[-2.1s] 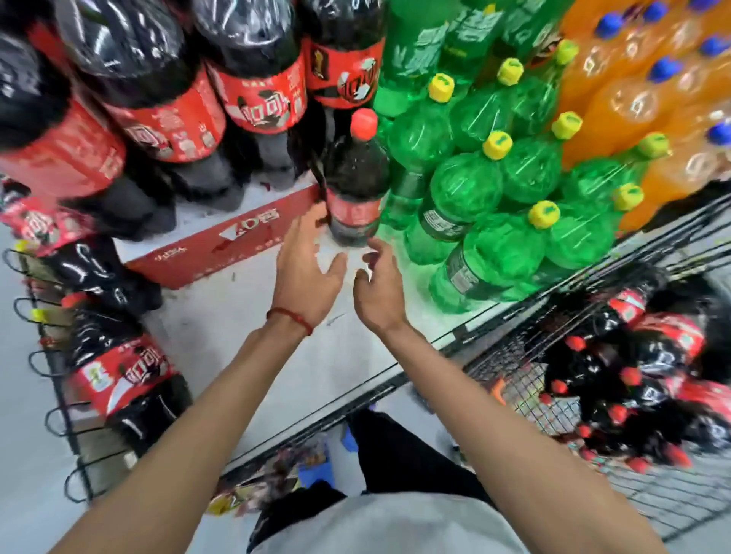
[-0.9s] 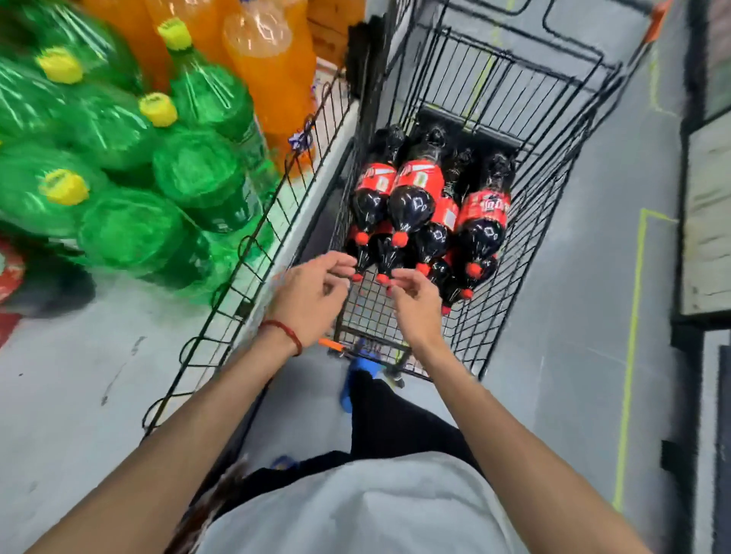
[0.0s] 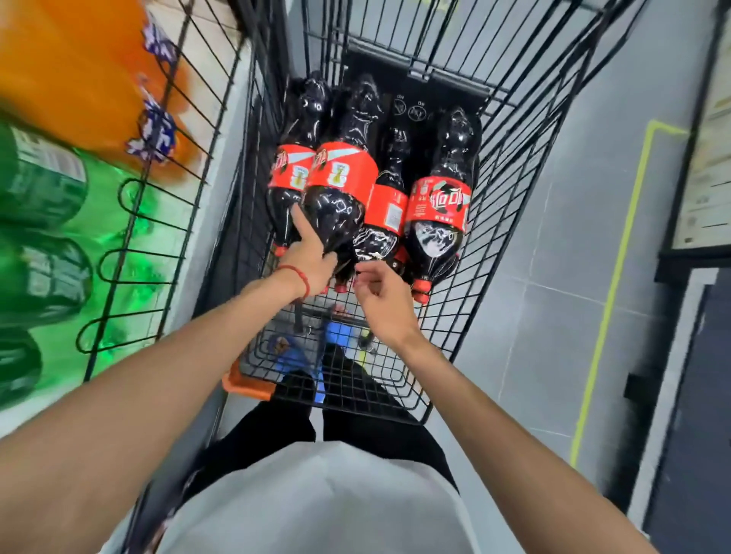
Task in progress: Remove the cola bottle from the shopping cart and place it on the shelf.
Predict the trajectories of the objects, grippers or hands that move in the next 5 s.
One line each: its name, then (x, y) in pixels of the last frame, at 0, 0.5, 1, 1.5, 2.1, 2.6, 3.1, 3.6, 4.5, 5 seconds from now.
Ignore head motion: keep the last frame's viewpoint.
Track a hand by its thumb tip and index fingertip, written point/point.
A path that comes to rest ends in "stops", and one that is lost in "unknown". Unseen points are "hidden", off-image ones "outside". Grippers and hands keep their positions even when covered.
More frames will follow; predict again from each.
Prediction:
cola bottle with red label: (343, 174) (306, 229) (291, 246) (240, 306) (184, 412) outside outside outside outside outside
left hand: (330, 253)/(289, 204) (252, 316)/(232, 243) (235, 321)/(195, 252) (162, 339)/(122, 290) (142, 526)/(29, 467) outside unknown
right hand: (362, 285)/(356, 269) (365, 261)/(334, 186) (329, 265)/(278, 198) (258, 366)/(243, 281) (207, 498)/(184, 403) outside outside outside outside outside

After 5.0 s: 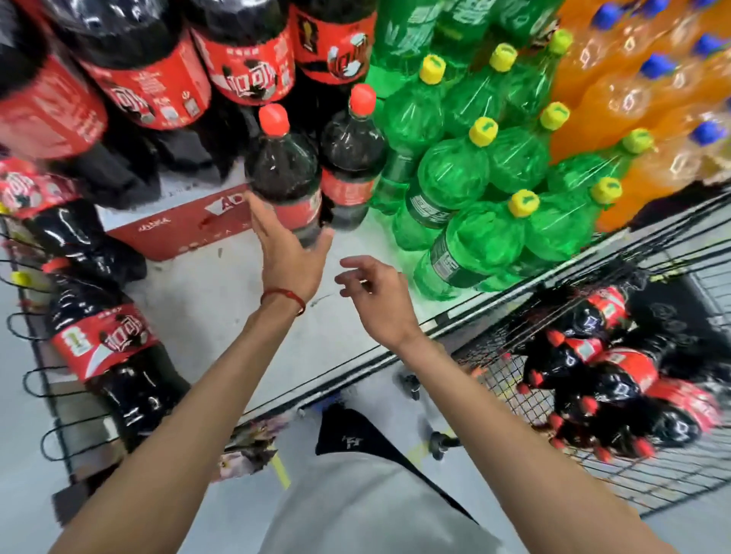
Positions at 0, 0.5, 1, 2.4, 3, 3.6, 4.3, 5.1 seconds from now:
cola bottle with red label: (680, 409) (680, 409) (680, 409) (648, 417) (576, 432) (538, 452) (337, 384) (239, 248)
left hand: (329, 233)/(252, 197) (473, 406)/(451, 355) (610, 490)/(618, 461) (648, 471)/(639, 457) (578, 479)/(565, 442) (532, 489)/(513, 475) outside/(207, 467) (249, 315)/(104, 223)
right hand: (353, 281)/(341, 266) (520, 435)/(515, 418) (645, 528)/(648, 512) (676, 486)/(723, 441) (636, 471)/(630, 411) (581, 524)/(584, 444) (363, 524)/(379, 425) (230, 345)/(256, 260)

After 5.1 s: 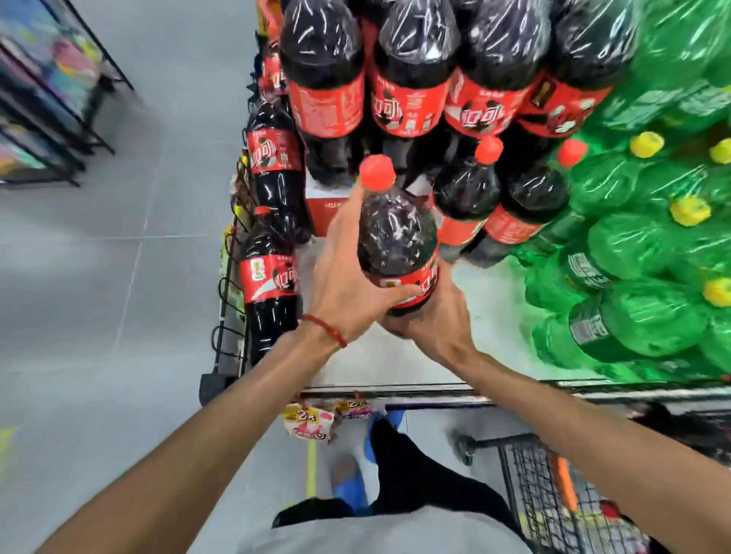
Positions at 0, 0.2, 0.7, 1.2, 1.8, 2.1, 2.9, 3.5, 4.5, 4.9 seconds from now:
cola bottle with red label: (399, 246) (396, 236) (395, 227) (401, 215) (405, 210) (401, 210) (391, 230) stops
left hand: (423, 292)/(362, 187) (422, 262)/(379, 183) (406, 238)/(394, 174) (399, 233)/(392, 159) (407, 257)/(375, 212) (401, 244)/(375, 210) (459, 411)/(476, 385) outside outside/(693, 528) outside/(713, 533)
right hand: (378, 316)/(421, 257) (371, 286)/(413, 244) (372, 246)/(410, 235) (374, 253)/(399, 255) (379, 254)/(408, 253) (391, 262)/(407, 259) (522, 477)/(527, 456) outside outside outside

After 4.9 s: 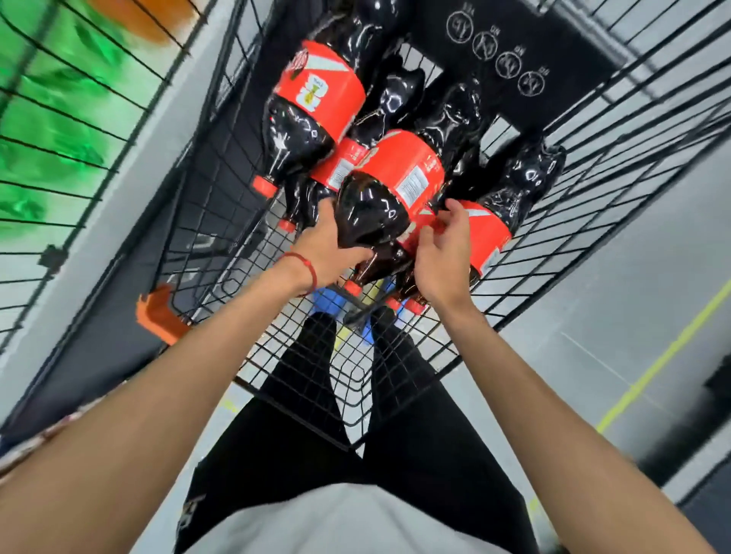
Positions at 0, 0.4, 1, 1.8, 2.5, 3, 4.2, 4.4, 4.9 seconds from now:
cola bottle with red label: (400, 177) (346, 234) (303, 220) (191, 509) outside outside outside outside outside
left hand: (371, 249)/(343, 208) (305, 310)/(277, 241) (212, 261)/(189, 229) outside unknown
right hand: (421, 228)/(440, 202) (404, 247)/(369, 147) (330, 286)/(344, 183) outside/(251, 476) outside outside outside outside outside

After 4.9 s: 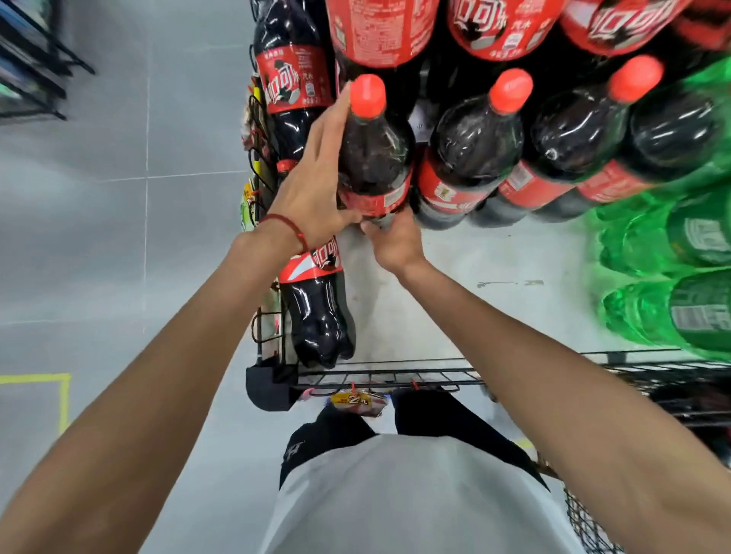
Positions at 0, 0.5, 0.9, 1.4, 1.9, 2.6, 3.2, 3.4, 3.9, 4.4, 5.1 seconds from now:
left hand: (373, 213)/(339, 97) (348, 267)/(345, 197) (360, 267)/(357, 219) (462, 310)/(455, 267) (698, 531)/(712, 514) outside outside outside outside outside outside
right hand: (362, 224)/(383, 213) (368, 287)/(379, 275) (390, 315)/(395, 300) (500, 361)/(507, 341) outside outside outside/(718, 553) outside outside outside outside

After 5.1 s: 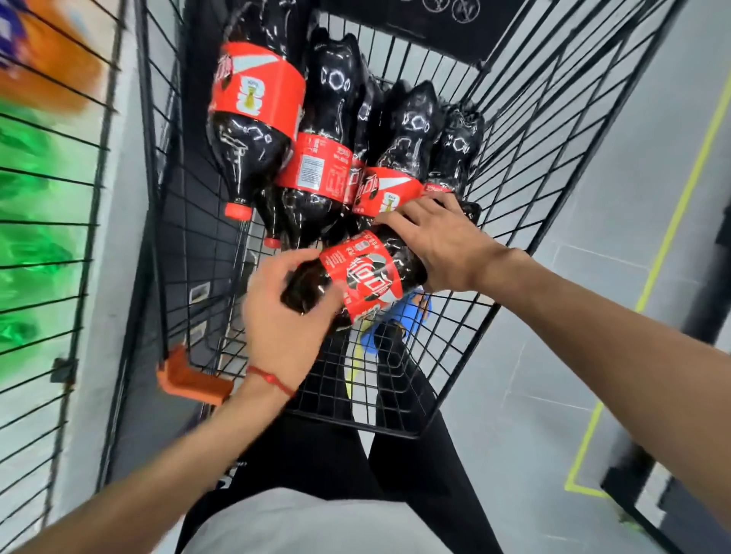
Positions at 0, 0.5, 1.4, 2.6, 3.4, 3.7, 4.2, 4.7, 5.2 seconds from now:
cola bottle with red label: (365, 272) (360, 267) (322, 324) outside outside outside outside stops
left hand: (342, 286)/(319, 259) (305, 249)/(310, 284) (303, 382)/(232, 302) unknown
right hand: (415, 286)/(381, 218) (409, 287)/(382, 214) (340, 402)/(370, 292) outside outside outside outside outside (431, 479)/(428, 461)

